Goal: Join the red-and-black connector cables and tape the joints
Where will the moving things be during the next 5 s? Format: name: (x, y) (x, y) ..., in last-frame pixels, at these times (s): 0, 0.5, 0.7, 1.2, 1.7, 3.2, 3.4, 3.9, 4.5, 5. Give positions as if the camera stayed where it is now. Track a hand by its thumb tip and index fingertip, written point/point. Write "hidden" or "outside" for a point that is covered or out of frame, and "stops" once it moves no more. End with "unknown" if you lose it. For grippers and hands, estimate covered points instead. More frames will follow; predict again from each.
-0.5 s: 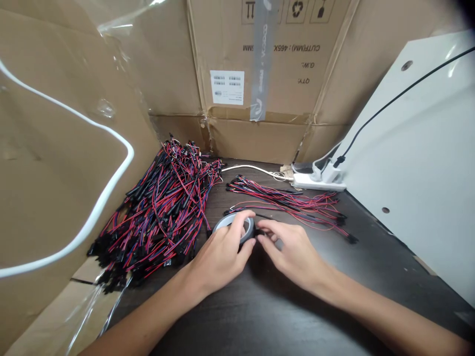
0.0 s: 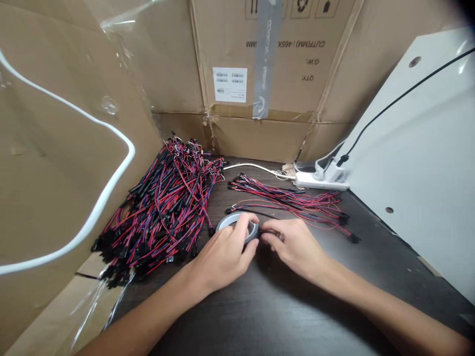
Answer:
roll of black tape: (237, 228) (235, 231) (234, 232) (239, 233) (239, 241) (228, 227) stops
short strip of black tape: hidden hidden hidden hidden hidden hidden outside outside (314, 344) outside
left hand: (254, 242)/(258, 224) (253, 236)/(248, 245) (252, 234)/(246, 250) (254, 238)/(245, 251) (259, 243)/(245, 260) (246, 234)/(237, 241) (246, 236)/(237, 242) stops
right hand: (265, 235)/(257, 236) (259, 241)/(261, 253) (259, 241)/(259, 254) (264, 246)/(268, 258) (270, 255)/(265, 253) (333, 355)/outside outside outside outside outside

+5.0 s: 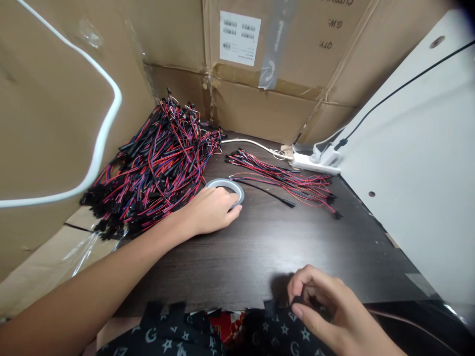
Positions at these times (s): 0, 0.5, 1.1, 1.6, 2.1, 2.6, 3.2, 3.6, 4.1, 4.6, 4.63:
roll of black tape: (224, 193) (227, 191) (227, 191) (227, 191) (227, 191) (227, 191) (227, 191) (230, 192) (239, 189) (244, 192) (244, 193)
short strip of black tape: (297, 302) (291, 268) (275, 249) (289, 239) (290, 316) (285, 308) stops
left hand: (241, 206)/(230, 210) (259, 235)/(262, 233) (262, 254)/(261, 259) (253, 225)/(251, 231) (247, 209)/(246, 217) (245, 210)/(244, 217) (244, 207)/(243, 215) (232, 212)/(229, 208) (249, 204)/(247, 203) (252, 211)/(253, 208) (253, 211)/(253, 208)
right hand: (296, 304)/(296, 305) (289, 270)/(289, 258) (275, 251)/(277, 245) (287, 240)/(285, 241) (299, 316)/(291, 333) (299, 306)/(285, 315) (294, 304)/(288, 299) (276, 196)/(274, 193) (256, 198)/(254, 174) (265, 195)/(267, 184) (265, 195)/(267, 185)

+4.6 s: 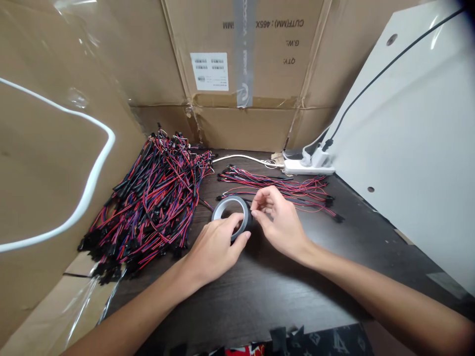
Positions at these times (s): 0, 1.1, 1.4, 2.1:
roll of black tape: (232, 217) (214, 211) (217, 216) (223, 221)
left hand: (247, 232)/(248, 227) (234, 217)/(239, 210) (238, 224)/(246, 218) (241, 223)/(238, 233)
right hand: (257, 213)/(257, 203) (257, 223)/(258, 195) (247, 226)/(240, 214) (248, 225)/(248, 234)

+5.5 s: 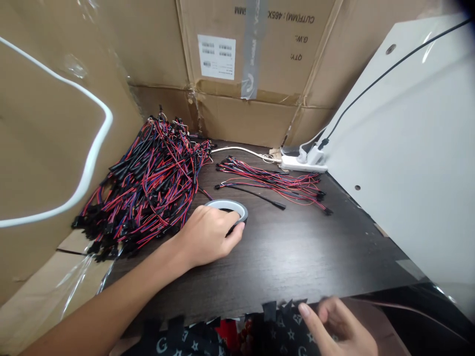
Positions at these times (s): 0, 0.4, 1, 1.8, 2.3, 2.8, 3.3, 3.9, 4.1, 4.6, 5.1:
roll of black tape: (226, 215) (228, 213) (237, 196) (214, 206) (224, 199) (237, 201) (228, 205) (225, 207) (224, 208) (224, 209) (230, 211)
left hand: (241, 224)/(232, 230) (241, 223)/(239, 225) (244, 225)/(250, 186) (225, 220)/(229, 211) (235, 217)/(243, 202) (243, 214)/(246, 191) (239, 212)/(246, 206) (237, 215)/(237, 202) (238, 216)/(235, 222) (240, 215)/(235, 225) (241, 213)/(234, 230)

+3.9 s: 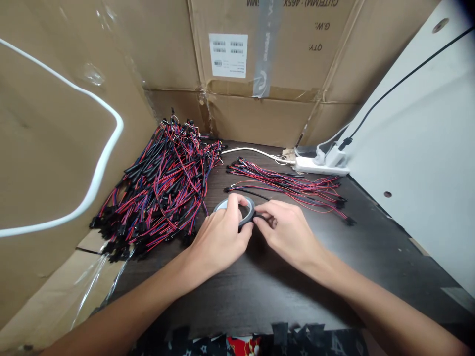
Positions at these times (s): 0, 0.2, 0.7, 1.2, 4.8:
left hand: (247, 222)/(247, 207) (248, 223)/(245, 229) (251, 222)/(245, 232) (252, 220)/(244, 239) (244, 223)/(235, 227)
right hand: (258, 219)/(253, 216) (258, 220)/(257, 223) (260, 223)/(259, 236) (262, 232)/(263, 248) unknown

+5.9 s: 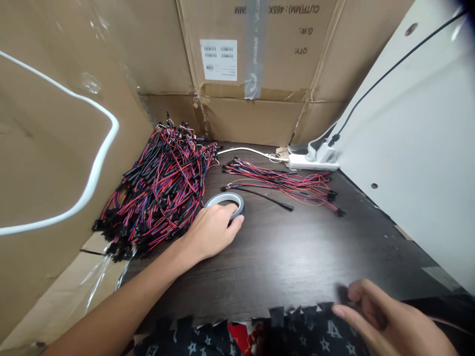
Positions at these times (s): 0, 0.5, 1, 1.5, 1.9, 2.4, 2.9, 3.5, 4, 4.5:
roll of black tape: (224, 209) (231, 197) (241, 194) (218, 207) (227, 206) (221, 199) (237, 205) (229, 206) (211, 199) (227, 204)
left hand: (240, 216)/(235, 222) (241, 216)/(249, 192) (248, 216)/(253, 190) (229, 223)/(237, 215) (239, 223)/(247, 212) (232, 210)/(237, 206) (250, 219)/(255, 207) (240, 216)/(243, 213) (225, 208)/(224, 207) (236, 213)/(242, 199)
right hand: (339, 309)/(355, 304) (251, 201)/(240, 180) (259, 205)/(247, 199) (244, 215)/(240, 211) (251, 207)/(248, 203) (260, 227)/(263, 229) (260, 205)/(251, 193) (255, 214)/(262, 214) (246, 215)/(244, 199) (250, 218)/(261, 217)

